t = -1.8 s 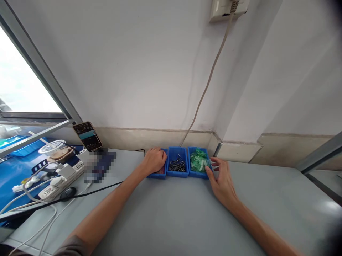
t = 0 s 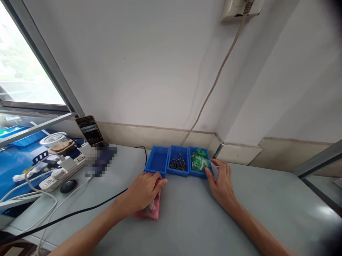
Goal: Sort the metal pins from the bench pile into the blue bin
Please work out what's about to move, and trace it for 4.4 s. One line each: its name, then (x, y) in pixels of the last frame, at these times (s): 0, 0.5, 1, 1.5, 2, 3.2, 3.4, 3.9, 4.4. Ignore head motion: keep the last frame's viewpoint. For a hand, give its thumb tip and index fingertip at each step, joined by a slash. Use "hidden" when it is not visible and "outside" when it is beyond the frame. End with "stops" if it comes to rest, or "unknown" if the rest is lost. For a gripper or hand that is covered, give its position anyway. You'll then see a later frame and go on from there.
blue plastic bin: (178, 161) (178, 161) (178, 161) (178, 161) (185, 177) (189, 182) (188, 183) (181, 178) (180, 179)
blue plastic bin: (200, 162) (201, 161) (206, 164) stops
stack of pink bags: (150, 204) (151, 201) (153, 200) (153, 199) (152, 199) (149, 197) stops
pile of metal pins: (177, 164) (177, 164) (177, 164) (177, 164) (184, 183) (190, 185) (189, 190) (182, 202) (181, 213)
bunch of green packets: (199, 159) (199, 159) (207, 161) (208, 164) stops
left hand: (164, 179)/(160, 187) (153, 224)/(164, 191) (153, 218)/(164, 192) (153, 216)/(164, 194) (151, 230)/(167, 189) (190, 245)/(193, 220) (192, 237)/(192, 212) (193, 234)/(191, 206) (193, 233)/(190, 205)
right hand: (208, 169)/(210, 159) (199, 175)/(193, 171) (217, 180)/(208, 177) (187, 186)/(180, 172) (198, 190)/(200, 191) (200, 195)/(198, 174) (200, 197)/(196, 170) (195, 197)/(188, 170) (196, 194)/(186, 173)

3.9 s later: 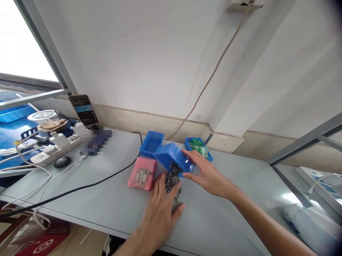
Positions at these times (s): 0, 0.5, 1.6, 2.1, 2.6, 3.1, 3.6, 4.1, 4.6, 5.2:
blue plastic bin: (174, 158) (173, 159) (173, 144) stops
pile of metal pins: (173, 177) (171, 185) stops
bunch of green packets: (198, 147) (198, 147) (198, 147) (198, 147) (196, 149) (196, 150) (197, 147) (208, 170) (202, 188) (199, 185)
left hand: (180, 203)/(180, 182) (180, 202)/(180, 181) (155, 178)/(161, 168) (138, 174)/(141, 167) (140, 174)/(142, 166) (138, 175)/(142, 167) (140, 178)/(143, 170) (139, 182)/(146, 181) (160, 193)/(168, 188) (150, 184)/(157, 178)
right hand: (185, 173)/(180, 151) (186, 170)/(179, 153) (189, 146)/(187, 132) (204, 158)/(192, 138) (199, 160)/(189, 145) (197, 157)/(190, 148) (199, 152)/(194, 146) (209, 176)/(200, 168) (192, 208)/(196, 173) (193, 203)/(196, 174)

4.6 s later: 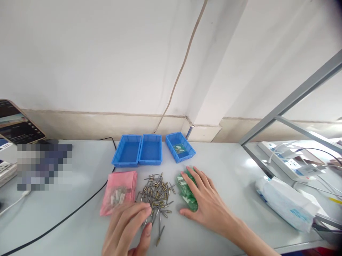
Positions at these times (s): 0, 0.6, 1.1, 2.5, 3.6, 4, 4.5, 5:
blue plastic bin: (127, 151) (127, 151) (127, 151) (127, 151) (132, 146) (132, 147) (131, 149) (131, 149)
left hand: (141, 218)/(149, 212) (126, 212)/(132, 204) (126, 203)/(126, 185) (130, 203)/(129, 182) (142, 160)/(145, 148) (140, 159)/(143, 147) (132, 203)/(133, 176) (135, 204)/(138, 177)
right hand: (181, 212)/(181, 174) (181, 207)/(181, 175) (192, 174)/(187, 155) (181, 149)/(182, 147) (164, 163)/(160, 153) (168, 159)/(164, 149) (176, 201)/(169, 174) (178, 199)/(172, 174)

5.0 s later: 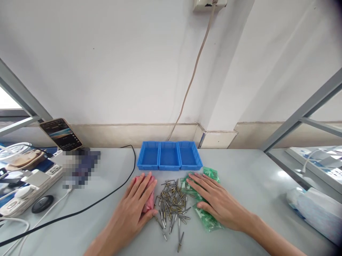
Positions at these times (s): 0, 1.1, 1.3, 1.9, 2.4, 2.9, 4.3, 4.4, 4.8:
bunch of green packets: (204, 198) (203, 199) (202, 198) (203, 196) (203, 194) (201, 191) (204, 193) stops
left hand: (155, 207)/(156, 181) (148, 213)/(148, 178) (146, 216)/(149, 177) (146, 210)/(154, 176) (146, 208)/(154, 176) (147, 206)/(154, 177) (146, 202)/(153, 191) (146, 210)/(152, 194) (146, 182)/(153, 183)
right hand: (196, 207)/(188, 180) (199, 210)/(195, 176) (202, 209)/(198, 177) (213, 215)/(207, 186) (213, 205)/(209, 191) (199, 197)/(192, 175) (160, 191)/(154, 181) (158, 192)/(153, 183) (158, 189)/(152, 180)

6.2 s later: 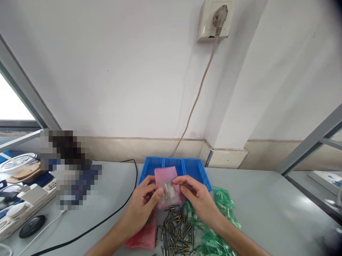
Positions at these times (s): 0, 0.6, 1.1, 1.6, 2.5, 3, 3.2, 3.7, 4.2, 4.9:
pink bag of parts: (168, 188) (170, 187) (162, 184) (167, 184) (162, 183) (170, 193) (173, 187) (158, 175) (151, 173) (150, 175)
left hand: (162, 189)/(164, 199) (155, 192)/(163, 177) (157, 182)/(158, 189) (157, 189)/(167, 190) (151, 183)/(161, 177) (159, 188)/(162, 195) (160, 191)/(168, 190) (152, 178)/(154, 175) (148, 176)/(151, 174) (149, 179)/(152, 177)
right hand: (180, 184)/(174, 184) (178, 180)/(182, 193) (177, 183)/(170, 190) (177, 180)/(177, 187) (177, 187)/(171, 181) (177, 181)/(179, 184) (178, 181)/(177, 182) (178, 180)/(176, 181) (186, 185)/(184, 191) (168, 225)/(159, 230)

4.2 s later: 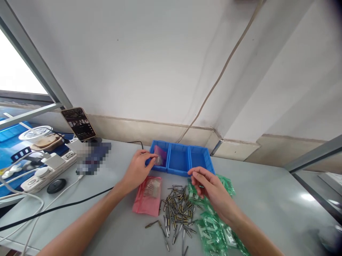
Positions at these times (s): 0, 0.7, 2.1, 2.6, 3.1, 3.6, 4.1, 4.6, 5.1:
pink bag of parts: (149, 193) (149, 193) (174, 178) (175, 167) (181, 185) (181, 164) (177, 174) (169, 182) (177, 178)
left hand: (155, 158)/(158, 156) (156, 160)/(158, 160) (165, 171)/(165, 182) (161, 176)/(176, 169) (168, 176)/(168, 182) (161, 177)/(175, 174) (168, 174)/(170, 174) (163, 166)/(158, 177) (166, 173)/(174, 179)
right hand: (193, 170)/(189, 175) (172, 201)/(164, 203) (187, 176)/(190, 189) (189, 176)/(181, 171) (187, 174)/(189, 188) (198, 171)/(184, 176) (184, 179)/(181, 178) (182, 190)/(174, 192) (191, 182)/(181, 175)

